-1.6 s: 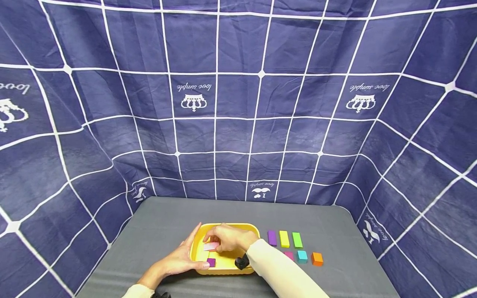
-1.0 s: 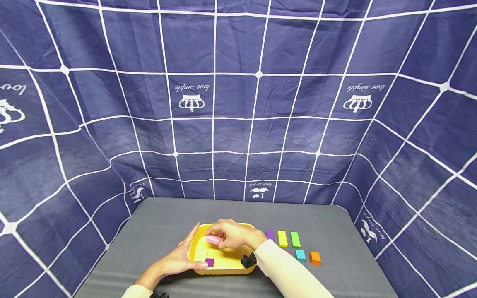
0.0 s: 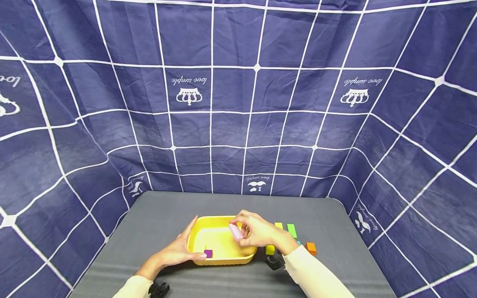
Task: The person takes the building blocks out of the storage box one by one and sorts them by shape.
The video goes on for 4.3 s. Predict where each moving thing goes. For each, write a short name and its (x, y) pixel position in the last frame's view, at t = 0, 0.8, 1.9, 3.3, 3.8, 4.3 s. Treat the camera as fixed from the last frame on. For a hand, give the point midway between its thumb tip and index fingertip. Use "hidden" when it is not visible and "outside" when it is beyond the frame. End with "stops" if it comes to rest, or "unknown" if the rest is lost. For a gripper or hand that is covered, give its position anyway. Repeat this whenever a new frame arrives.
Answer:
pink rectangular block: (236, 231) (263, 225) (302, 225) hidden (304, 231) (304, 231)
right hand: (231, 236) (257, 230) (297, 229) (271, 221) (243, 227) (221, 238)

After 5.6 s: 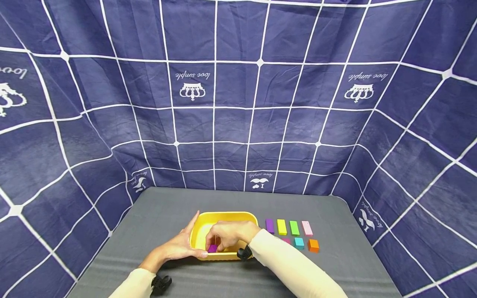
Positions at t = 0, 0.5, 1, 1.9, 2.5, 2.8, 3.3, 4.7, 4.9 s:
dark purple cube: (212, 248) (213, 245) (218, 235) (256, 230) (282, 228) (296, 229) (314, 235) (327, 245) (327, 246)
right hand: (209, 256) (209, 252) (213, 242) (252, 234) (279, 232) (293, 233) (312, 239) (324, 248) (320, 240)

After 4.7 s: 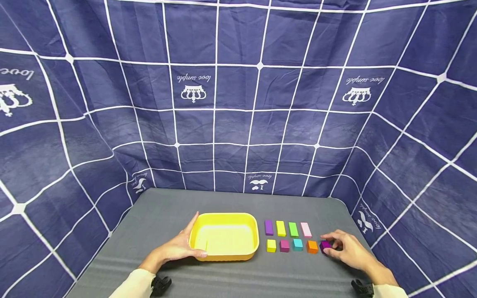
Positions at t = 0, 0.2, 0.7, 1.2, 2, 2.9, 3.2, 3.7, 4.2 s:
right hand: (322, 249) (318, 241) (292, 232) (271, 232) (237, 234) (205, 239) (199, 246) (197, 253) (204, 253)

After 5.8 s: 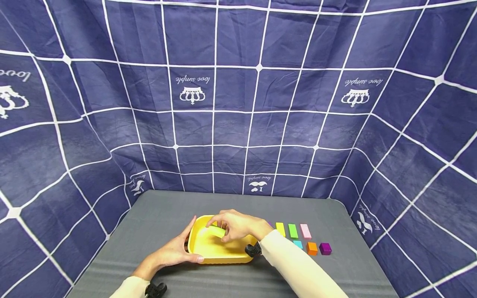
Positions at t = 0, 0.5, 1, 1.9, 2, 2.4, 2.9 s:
pale yellow-green rectangular block: (216, 231) (232, 224) (252, 220) (300, 218) (305, 219) (316, 225) (317, 229)
right hand: (211, 237) (226, 230) (246, 225) (294, 221) (299, 222) (311, 229) (313, 234)

